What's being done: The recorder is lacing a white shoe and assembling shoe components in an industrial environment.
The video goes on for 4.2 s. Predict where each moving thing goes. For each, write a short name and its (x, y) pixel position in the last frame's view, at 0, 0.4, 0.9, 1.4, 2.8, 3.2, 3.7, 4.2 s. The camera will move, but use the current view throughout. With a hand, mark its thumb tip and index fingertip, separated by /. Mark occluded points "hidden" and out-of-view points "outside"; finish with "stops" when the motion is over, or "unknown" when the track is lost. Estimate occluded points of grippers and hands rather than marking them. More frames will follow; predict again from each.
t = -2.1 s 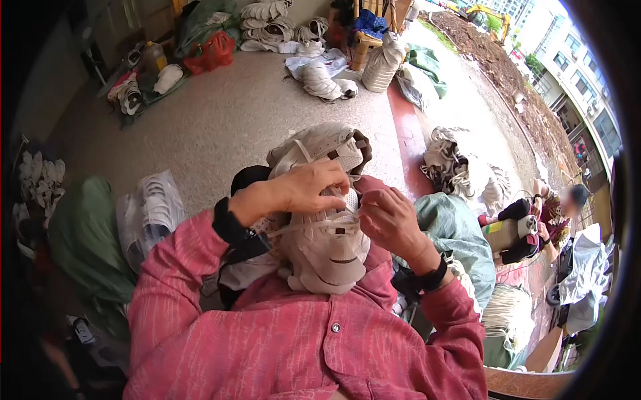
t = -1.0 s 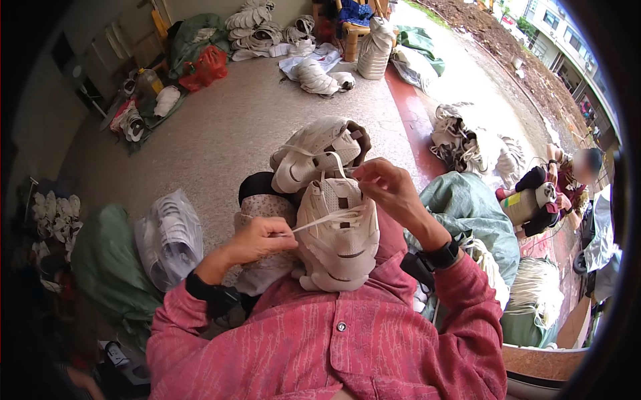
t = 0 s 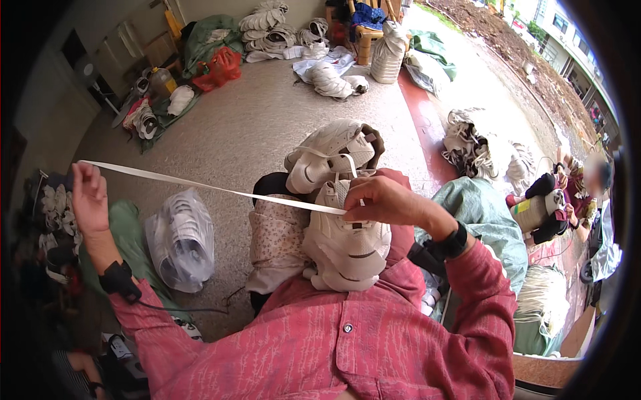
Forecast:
flat white shoelace: (320, 208) (312, 226) (338, 211) (340, 209) (356, 205) stops
left hand: (73, 166)/(82, 165) (91, 186)/(96, 177) (330, 210)/(330, 214) (334, 206)/(324, 206) (334, 221)/(329, 214) (347, 209)/(345, 202) (352, 179)/(347, 181) (355, 187)/(352, 182)
right hand: (347, 219)/(349, 212) (339, 228)/(346, 222) (353, 213)/(350, 209) (350, 212)/(346, 206) (463, 111)/(466, 112) (520, 106)/(508, 103) (380, 199)/(378, 193) (375, 210)/(372, 207)

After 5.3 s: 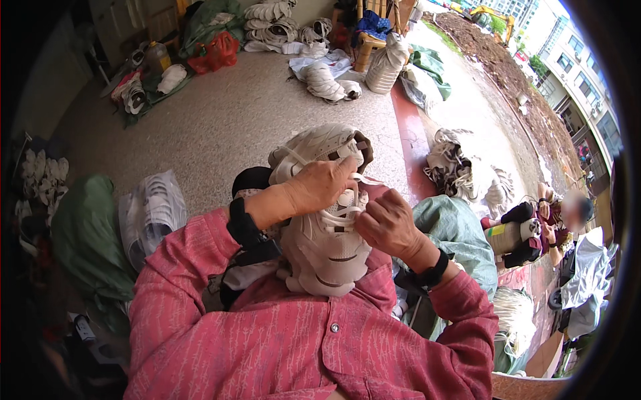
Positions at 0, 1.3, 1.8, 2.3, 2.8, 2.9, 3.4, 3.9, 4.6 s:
white shoe upper: (325, 245) (326, 242) (333, 246) (341, 246) (327, 243) (327, 244) (328, 242) stops
left hand: (353, 185)/(345, 174) (343, 189)/(339, 182) (251, 172)/(255, 198) (65, 153)/(80, 117) (322, 191)/(326, 186) (323, 194)/(326, 188) (326, 201)/(326, 195) (329, 203)/(323, 199) (337, 205)/(331, 204)
right hand: (361, 225)/(368, 221) (360, 204)/(361, 203) (544, 258)/(535, 272) (464, 213)/(457, 206) (340, 181)/(344, 175) (341, 182)/(347, 175) (341, 193)/(346, 188) (343, 185)/(348, 184) (340, 183)/(346, 182)

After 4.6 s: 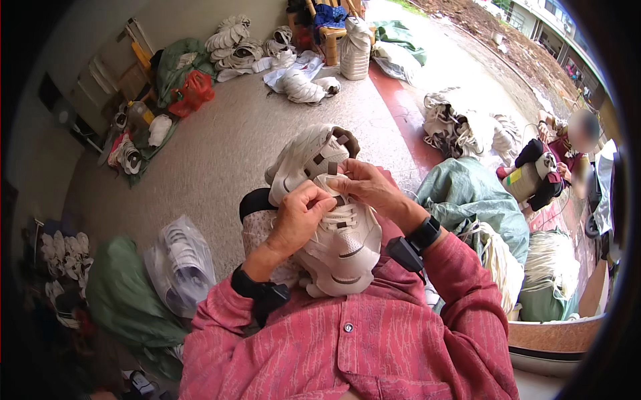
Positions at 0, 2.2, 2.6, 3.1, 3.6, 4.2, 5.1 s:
left hand: (334, 203)/(328, 204) (333, 206)/(337, 179) (332, 205)/(335, 178) (331, 207)/(332, 178) (327, 205)/(326, 168) (286, 196)/(282, 198) (209, 235)/(193, 218)
right hand: (331, 182)/(337, 179) (383, 210)/(377, 205) (353, 208)/(352, 204) (350, 209)/(348, 205) (350, 205)/(350, 196) (350, 218)/(343, 197) (383, 220)/(374, 202)

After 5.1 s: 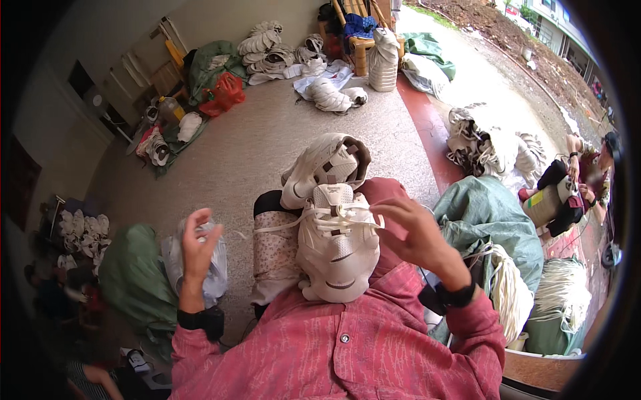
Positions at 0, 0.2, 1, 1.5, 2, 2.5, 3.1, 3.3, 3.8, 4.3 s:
flat white shoelace: (337, 219) (336, 219) (345, 216) (353, 219) (338, 218) (341, 219) (343, 219) (344, 218) (340, 217) (336, 218)
left hand: (219, 229)/(208, 211) (299, 227)/(293, 201) (298, 214)/(292, 222) (266, 221)/(266, 214) (353, 199)/(353, 200) (353, 206)/(358, 205) (349, 215)/(357, 209) (349, 213)/(355, 208) (324, 163)/(322, 161) (281, 171)/(279, 156)
right hand: (383, 231)/(375, 213) (367, 226)/(364, 216) (483, 175)/(477, 170) (505, 193)/(501, 189) (366, 189)/(363, 194) (369, 210)/(371, 220) (362, 201)/(369, 212) (360, 198)/(361, 193) (363, 207)/(358, 204) (381, 206)/(377, 206)

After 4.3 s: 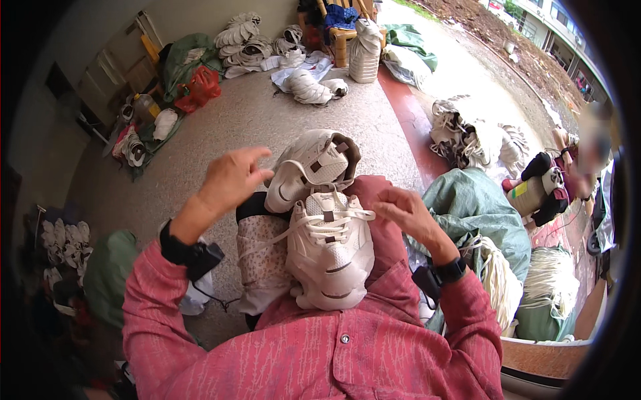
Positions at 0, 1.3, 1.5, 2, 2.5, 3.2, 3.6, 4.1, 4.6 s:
left hand: (268, 172)/(264, 156) (342, 198)/(339, 192) (317, 174)/(312, 168) (342, 201)/(346, 199) (346, 208)/(349, 203) (353, 202)/(350, 200) (289, 222)/(293, 239) (222, 213)/(229, 206) (141, 234)/(150, 218)
right hand: (376, 207)/(371, 206) (379, 204)/(375, 213) (377, 205)/(369, 214) (376, 220)/(359, 206) (366, 203)/(371, 199) (375, 215)/(377, 216) (397, 207)/(390, 191) (375, 220)/(372, 209) (366, 213)/(381, 215)

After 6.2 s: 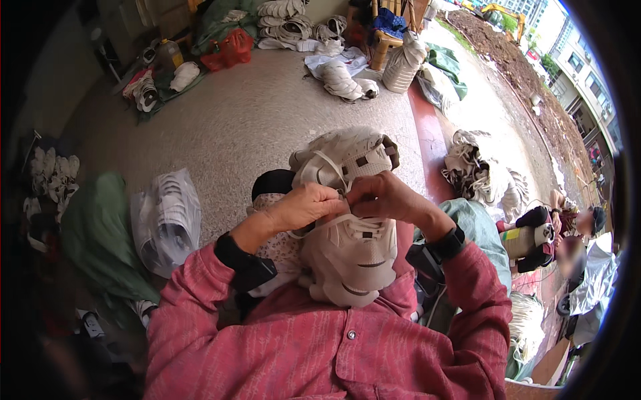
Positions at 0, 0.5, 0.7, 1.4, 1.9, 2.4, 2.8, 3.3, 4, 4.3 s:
white shoe upper: (349, 253) (349, 251) (350, 251) (353, 251) (358, 250) (353, 249) (350, 250) (348, 249) (372, 250) (363, 252)
flat white shoelace: (354, 220) (361, 219) (360, 222) (363, 216) (362, 209) (364, 208) (365, 209) (362, 206) (391, 203) (388, 207)
left hand: (346, 207)/(334, 219) (334, 219)/(336, 203) (334, 219)/(335, 201) (357, 214)/(347, 210) (349, 220)/(330, 227) (358, 201)/(358, 193) (369, 203)/(369, 197) (327, 181)/(320, 188) (412, 194)/(400, 190) (419, 173)/(408, 167)
right hand: (357, 212)/(349, 205) (392, 174)/(391, 172) (359, 207)/(354, 202) (386, 157)/(379, 162) (460, 154)/(457, 153) (451, 156)/(445, 150) (461, 152)/(454, 145) (458, 158)/(451, 152) (472, 96)/(446, 85) (373, 187)/(360, 182)

